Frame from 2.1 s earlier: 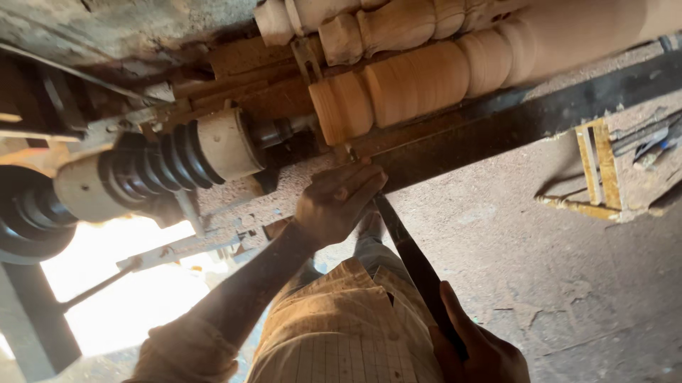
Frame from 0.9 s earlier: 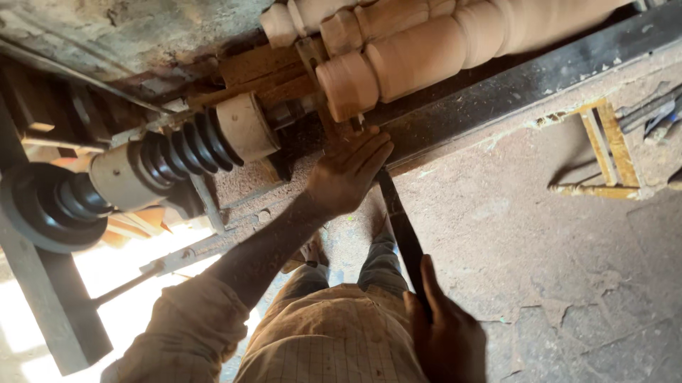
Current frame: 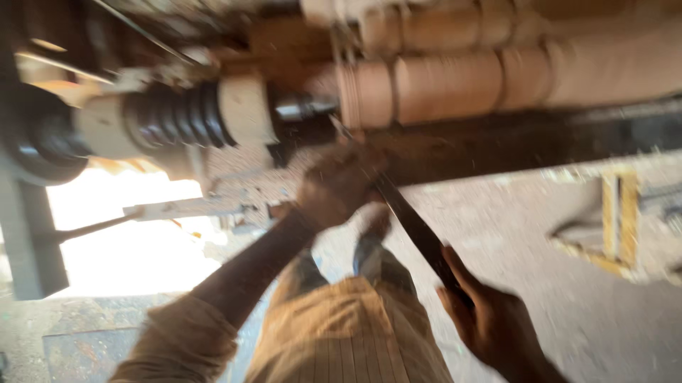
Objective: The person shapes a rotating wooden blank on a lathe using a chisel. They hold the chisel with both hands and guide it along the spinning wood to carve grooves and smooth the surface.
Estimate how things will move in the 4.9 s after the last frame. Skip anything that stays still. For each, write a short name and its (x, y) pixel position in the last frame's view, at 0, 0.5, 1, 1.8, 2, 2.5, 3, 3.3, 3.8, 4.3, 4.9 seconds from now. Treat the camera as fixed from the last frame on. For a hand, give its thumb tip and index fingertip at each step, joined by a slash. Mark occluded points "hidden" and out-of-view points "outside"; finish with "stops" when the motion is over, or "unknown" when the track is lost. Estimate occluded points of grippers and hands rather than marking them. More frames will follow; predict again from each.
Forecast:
long dark metal chisel: (402, 211) (398, 242) (418, 235) (385, 242) (388, 245) (414, 244) (405, 242) (382, 247) (396, 248) (419, 229) (403, 235)
left hand: (386, 194)/(379, 161) (385, 182)/(390, 172) (391, 192)/(387, 169) (386, 180)/(396, 172) (387, 180)/(395, 174) (387, 207)/(387, 173) (385, 196)/(387, 169) (380, 183)/(393, 173) (383, 187)/(392, 176) (391, 192)/(388, 158) (389, 186)/(389, 163)
right hand: (440, 298)/(453, 253) (404, 333)/(430, 288) (451, 321)/(466, 275) (368, 322)/(405, 294) (373, 330)/(410, 295) (445, 335)/(463, 288) (425, 327)/(446, 290) (370, 332)/(404, 298) (405, 339)/(432, 300) (448, 311)/(465, 261) (417, 318)/(440, 272)

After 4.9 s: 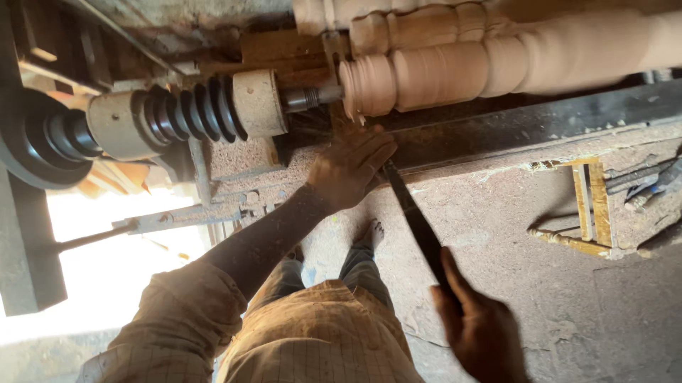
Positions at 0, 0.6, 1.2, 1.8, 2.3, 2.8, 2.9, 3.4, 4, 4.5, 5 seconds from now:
long dark metal chisel: (411, 213) (410, 217) (430, 202) (439, 187) (430, 191) (431, 202) (428, 206) (391, 230) (377, 220) (373, 217) (372, 214)
left hand: (393, 170)/(392, 147) (386, 181)/(383, 152) (328, 214)/(321, 184) (289, 354)/(294, 349) (246, 368)/(257, 361) (322, 284)/(325, 292) (322, 253)/(314, 233) (376, 176)/(394, 157) (377, 163)/(394, 138) stops
right hand: (432, 290)/(449, 245) (431, 295)/(446, 254) (446, 281)/(466, 245) (473, 260)/(482, 257) (466, 263)/(467, 256) (463, 274)/(466, 268) (457, 282)/(459, 269) (394, 317)/(412, 275) (362, 299)/(389, 262) (352, 297)/(383, 258) (346, 288)/(379, 256)

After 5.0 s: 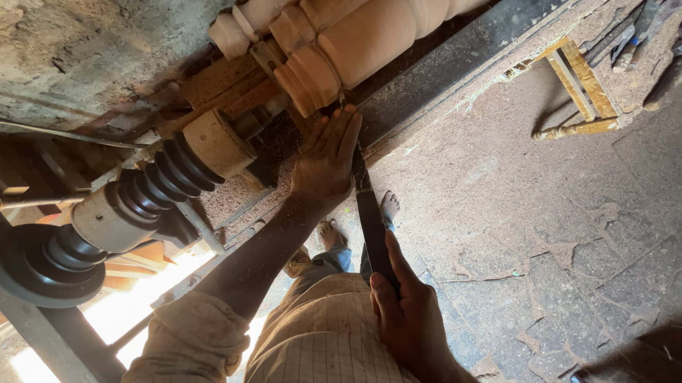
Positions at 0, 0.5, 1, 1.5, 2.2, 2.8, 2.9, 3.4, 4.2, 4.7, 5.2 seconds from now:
long dark metal chisel: (367, 197) (367, 193) (386, 201) (405, 178) (395, 193) (406, 176) (407, 171) (392, 174) (397, 180) (396, 171) (400, 172)
left hand: (354, 146)/(354, 113) (357, 144)/(356, 109) (349, 157)/(368, 136) (365, 145)/(367, 129) (360, 147)/(365, 134) (368, 145)/(362, 127) (368, 143)/(359, 127) (358, 142)/(351, 125) (368, 154)/(356, 130) (358, 145)/(346, 129) (360, 143)/(347, 128)
right hand: (373, 277)/(392, 233) (374, 272)/(393, 226) (409, 280)/(421, 228) (452, 248)/(454, 199) (432, 270)/(439, 216) (463, 241)/(453, 186) (466, 232)/(453, 179) (445, 239)/(437, 188) (456, 247)/(444, 190) (461, 232)/(439, 176) (461, 229)/(437, 174)

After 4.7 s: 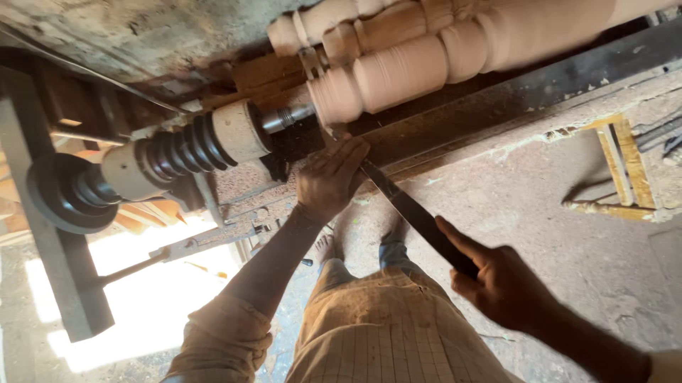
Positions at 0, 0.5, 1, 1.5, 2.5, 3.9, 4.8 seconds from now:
long dark metal chisel: (401, 199) (404, 201) (376, 223) (399, 212) (412, 205) (420, 201) (441, 197)
left hand: (372, 164)/(365, 146) (374, 163)/(367, 146) (365, 168)/(373, 151) (375, 177)/(368, 156) (368, 188)/(363, 152) (397, 169)/(403, 149) (424, 169)/(425, 144)
right hand: (446, 276)/(441, 216) (446, 273)/(439, 214) (382, 314)/(407, 254) (449, 299)/(447, 243) (456, 279)/(452, 224) (448, 275)/(455, 229) (469, 273)/(485, 227)

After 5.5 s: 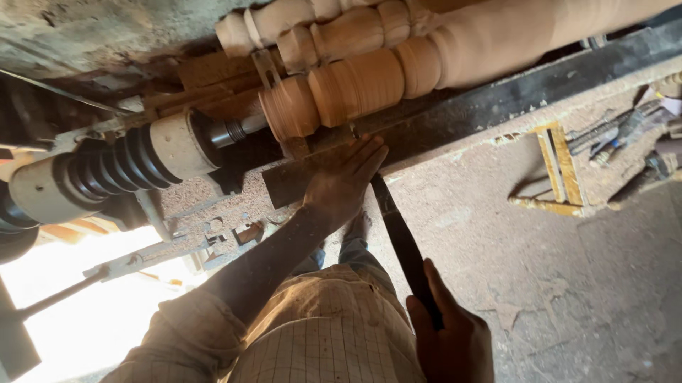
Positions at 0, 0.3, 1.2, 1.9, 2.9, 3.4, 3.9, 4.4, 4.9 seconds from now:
long dark metal chisel: (392, 220) (396, 220) (389, 224) (415, 218) (394, 219) (395, 218) (417, 203) (408, 209) (378, 227)
left hand: (357, 172)/(383, 149) (365, 173)/(391, 149) (365, 174)/(379, 153) (374, 172)/(394, 152) (354, 175)/(379, 149) (363, 173)/(386, 149) (379, 168)/(375, 150) (369, 174)/(371, 151) (361, 170)/(378, 146)
right hand: (410, 298)/(432, 259) (404, 306)/(427, 259) (402, 306)/(420, 263) (442, 303)/(456, 250) (415, 289)/(433, 252) (406, 294)/(428, 256) (456, 266)/(456, 220) (440, 277)/(448, 230) (374, 300)/(403, 262)

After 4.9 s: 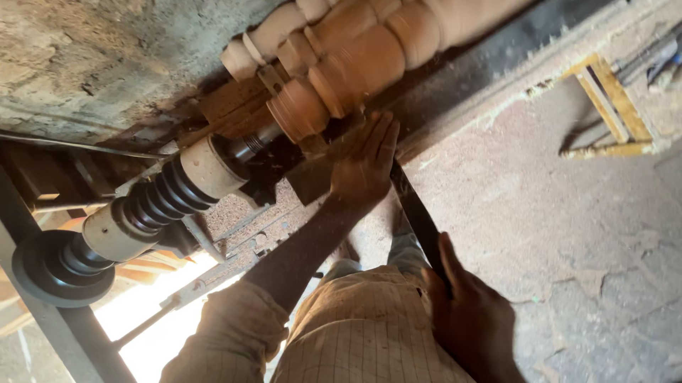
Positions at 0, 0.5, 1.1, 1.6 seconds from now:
long dark metal chisel: (411, 202) (427, 197) (445, 160) (426, 192)
left hand: (383, 151)/(394, 123) (389, 152)/(400, 124) (393, 141)/(385, 123) (377, 157)/(391, 125)
right hand: (423, 275)/(446, 231) (454, 273)/(469, 227) (514, 211)/(498, 171) (459, 260)/(470, 217)

